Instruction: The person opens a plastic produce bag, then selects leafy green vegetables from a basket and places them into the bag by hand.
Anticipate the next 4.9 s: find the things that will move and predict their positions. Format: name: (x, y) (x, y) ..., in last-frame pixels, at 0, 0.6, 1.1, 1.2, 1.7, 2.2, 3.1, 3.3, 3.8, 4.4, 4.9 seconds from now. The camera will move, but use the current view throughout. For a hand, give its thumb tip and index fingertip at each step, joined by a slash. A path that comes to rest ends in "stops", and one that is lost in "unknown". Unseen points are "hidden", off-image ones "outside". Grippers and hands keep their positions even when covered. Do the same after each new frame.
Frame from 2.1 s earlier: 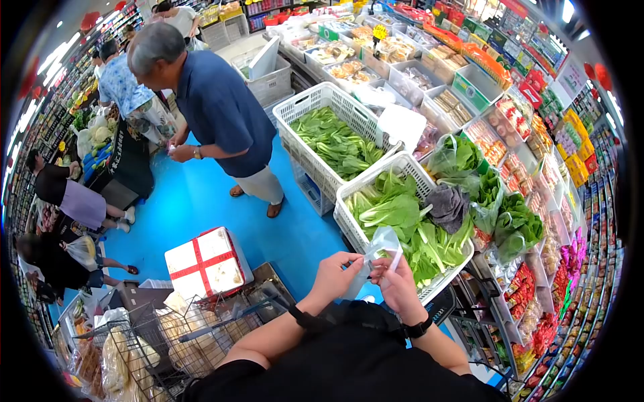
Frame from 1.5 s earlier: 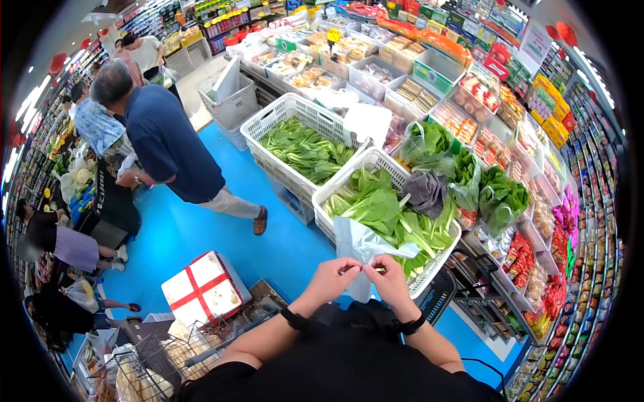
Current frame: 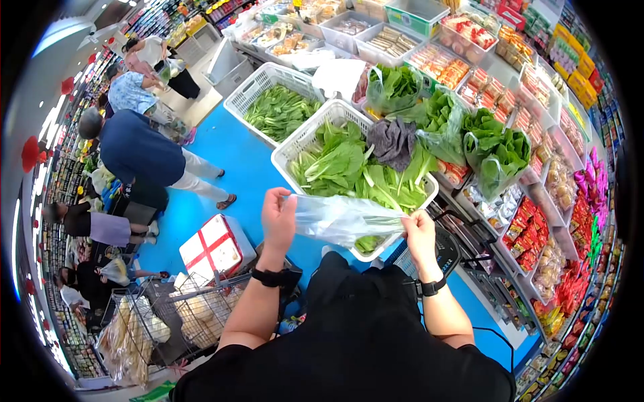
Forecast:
clear plastic produce bag: (344, 218) (342, 236) (326, 247) (331, 255) (321, 271) (332, 236) (312, 247) (311, 232) (361, 239) (353, 242) (364, 204)
left hand: (292, 199)/(291, 194) (318, 234)/(323, 214) (297, 250)/(302, 228) (287, 248)/(291, 227) (227, 277)/(212, 273) (285, 245)/(281, 238) (345, 231)/(335, 207) (356, 240)/(354, 214) (330, 253)/(323, 240) (318, 234)/(314, 227) (304, 209)/(313, 193)
right hand: (403, 214)/(409, 224) (369, 226)/(368, 209) (364, 236)/(361, 225) (374, 225)/(373, 220) (463, 241)/(474, 229) (387, 222)/(392, 218) (378, 236)/(378, 204) (368, 219)/(369, 190) (401, 207)/(397, 204) (407, 229)/(407, 218) (415, 177)/(432, 150)

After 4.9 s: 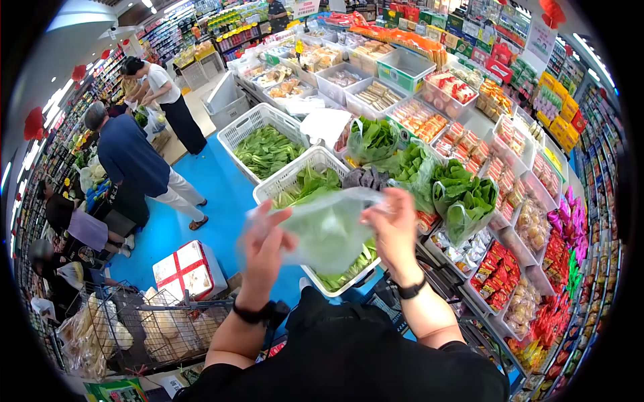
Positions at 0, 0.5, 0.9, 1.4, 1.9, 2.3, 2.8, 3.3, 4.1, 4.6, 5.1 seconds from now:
clear plastic produce bag: (324, 229) (310, 252) (253, 252) (247, 246) (242, 223) (237, 201) (231, 184) (257, 185) (257, 215) (323, 236) (362, 250)
slender bok choy: hidden hidden hidden hidden (347, 239) (336, 223) (297, 152) (250, 156) (264, 170) (333, 180) (374, 207)
left hand: (274, 227)/(283, 215) (286, 260)/(279, 242) (235, 251)/(226, 237) (239, 249)/(235, 236) (235, 223)/(239, 212) (232, 206)/(238, 194) (248, 199)/(260, 188) (234, 188)/(249, 188) (245, 188)/(245, 207) (301, 198)/(321, 219) (342, 215)/(361, 232)
right hand: (370, 212)/(387, 190) (351, 268)/(354, 257) (354, 253)/(357, 249) (355, 246)/(358, 240) (348, 262)/(355, 256) (351, 229)/(360, 228) (288, 199)/(301, 191) (237, 202)/(245, 190) (262, 176)/(274, 165) (348, 181)/(344, 182) (386, 200)/(372, 190)

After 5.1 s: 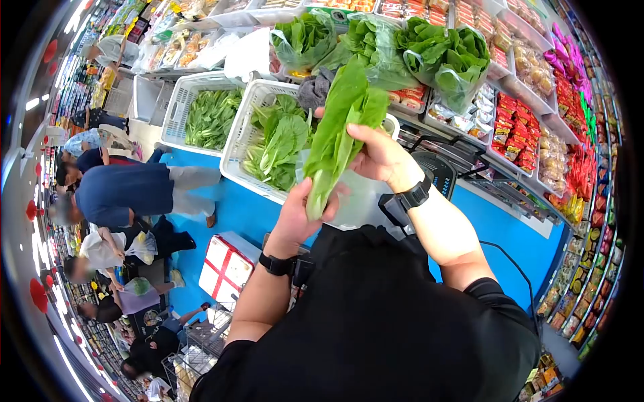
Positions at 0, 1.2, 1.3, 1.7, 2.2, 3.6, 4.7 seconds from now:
clear plastic produce bag: (354, 199) (279, 181) (275, 185) (291, 189) (214, 216) (193, 241) (223, 178)
slender bok choy: (340, 136) (337, 212) (328, 213) (328, 200) (252, 211) (226, 224) (296, 196)
leafy bok choy: hidden hidden hidden hidden hidden (330, 157) (274, 103)
left hand: (304, 171)/(340, 174) (252, 191)/(295, 173) (248, 193)/(293, 176) (224, 202)/(258, 180) (178, 237)/(207, 204) (175, 257)/(181, 237) (248, 189)/(244, 158)
right hand: (350, 122)/(325, 113) (334, 207)/(324, 202) (329, 213)/(317, 204) (351, 207)/(327, 167) (369, 138)/(368, 134) (348, 175)/(350, 173) (337, 143)/(323, 129)

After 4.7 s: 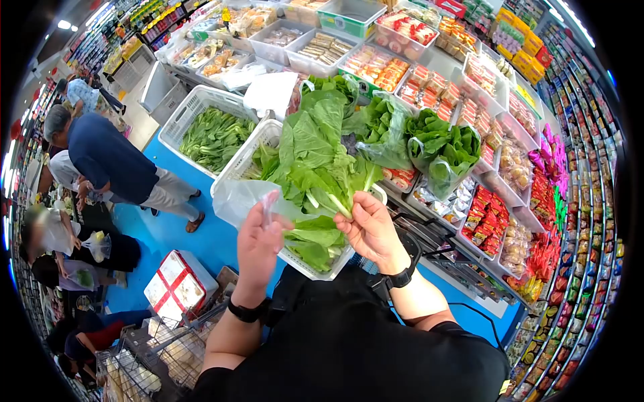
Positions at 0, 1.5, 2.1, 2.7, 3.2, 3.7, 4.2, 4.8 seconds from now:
clear plastic produce bag: (252, 204) (219, 218) (283, 190) (286, 191) (276, 205) (280, 221) (288, 224) (275, 231)
slender bok choy: (314, 239) (299, 211) (303, 266) (321, 243) (326, 237) (330, 232) (334, 227) (318, 244)
leafy bok choy: (317, 156) (238, 181) (333, 176) (362, 213) (299, 239) (288, 236) (301, 232) (295, 236)
left hand: (276, 222)/(274, 193) (276, 218)/(276, 204) (305, 230)/(291, 214) (242, 199)/(279, 184) (235, 217)/(285, 200) (231, 221)/(278, 208) (220, 216)/(274, 201) (219, 222)/(266, 206)
right hand: (358, 205)/(349, 191) (358, 187)/(364, 177) (334, 212)/(326, 168) (367, 221)/(366, 205) (310, 238)/(299, 226) (295, 236)/(293, 230) (349, 223)/(344, 216) (307, 239)/(309, 226)

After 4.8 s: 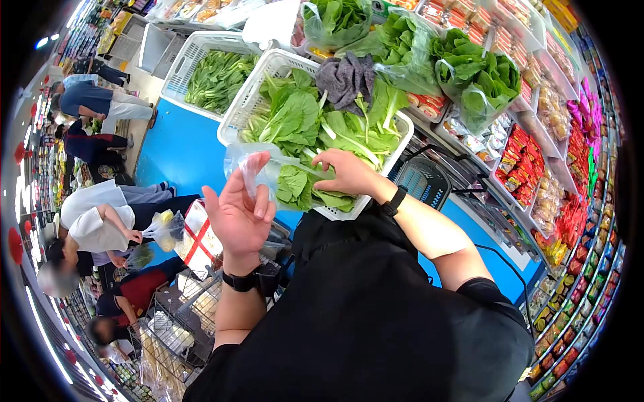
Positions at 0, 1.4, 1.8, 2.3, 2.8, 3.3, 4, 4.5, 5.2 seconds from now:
clear plastic produce bag: (274, 177) (292, 177) (287, 181) (244, 181) (233, 198) (225, 192) (211, 212) (200, 201) (202, 209)
slender bok choy: (327, 189) (324, 184) (318, 190) (276, 181) (271, 190) (258, 192) (240, 210) (219, 190) (222, 205)
leafy bok choy: (293, 185) (284, 180) (284, 181) (241, 183) (242, 196) (229, 194) (216, 212) (200, 204) (202, 209)
long white-stemmed bok choy leaf: hidden hidden hidden hidden hidden hidden (322, 159) (288, 133) (272, 129)
rounded bok choy leaf: hidden hidden hidden (331, 183) (331, 183) (331, 183) (331, 183) (331, 183) (321, 192)
left hand: (199, 182)/(254, 151) (195, 187)/(244, 149) (215, 183)/(255, 155) (163, 199)/(183, 162) (163, 217)/(177, 186) (159, 212)/(173, 181) (158, 236)/(169, 209) (158, 222)/(170, 198) (160, 229)/(170, 207)
right hand: (318, 181)/(320, 165) (343, 167)/(341, 151) (335, 182)/(334, 166) (366, 156)/(368, 151) (366, 153)/(367, 151) (356, 151)/(357, 148) (339, 155)/(335, 151) (308, 132)/(308, 122) (322, 180)/(315, 173)

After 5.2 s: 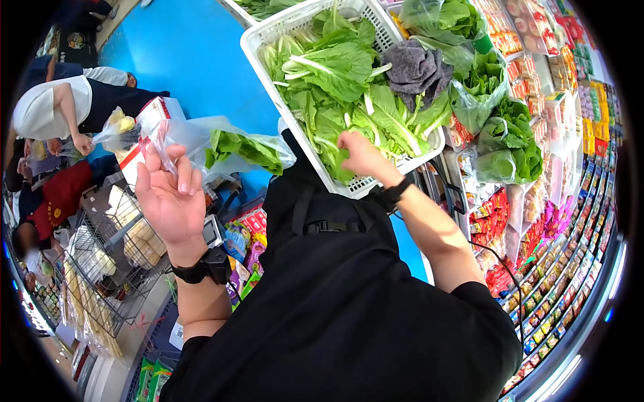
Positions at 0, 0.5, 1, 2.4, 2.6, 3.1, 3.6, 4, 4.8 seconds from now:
clear plastic produce bag: (221, 147) (222, 125) (223, 144) (225, 141) (231, 141) (282, 158) (348, 165) (394, 235) (419, 231)
slender bok choy: (259, 154) (258, 111) (261, 151) (260, 133) (269, 133) (321, 179) hidden hidden hidden
leafy bok choy: (221, 147) (219, 134) (223, 144) (218, 146) (227, 144) (277, 157) hidden hidden hidden
rounded bok choy leaf: (337, 163) (293, 71) (293, 71) (293, 71) (293, 71) (293, 71) hidden hidden hidden
large broad-leaved bok choy: hidden hidden (335, 136) (336, 135) (340, 136) (408, 108) (464, 88) (451, 61) (487, 162)
left hand: (137, 162)/(163, 124) (139, 156)/(166, 117) (140, 157)/(167, 127) (143, 163)/(170, 123) (139, 166)/(168, 126) (173, 163)/(213, 103) (397, 202)/(381, 127) (416, 207)/(413, 158) (432, 188)/(417, 145)
right hand: (348, 152)/(344, 141) (339, 112)/(343, 108) (345, 166)/(348, 164) (358, 162)/(362, 157) (371, 169)/(375, 156) (452, 157)/(443, 147) (431, 196)/(460, 178) (393, 234)/(420, 219) (505, 173)/(495, 126)

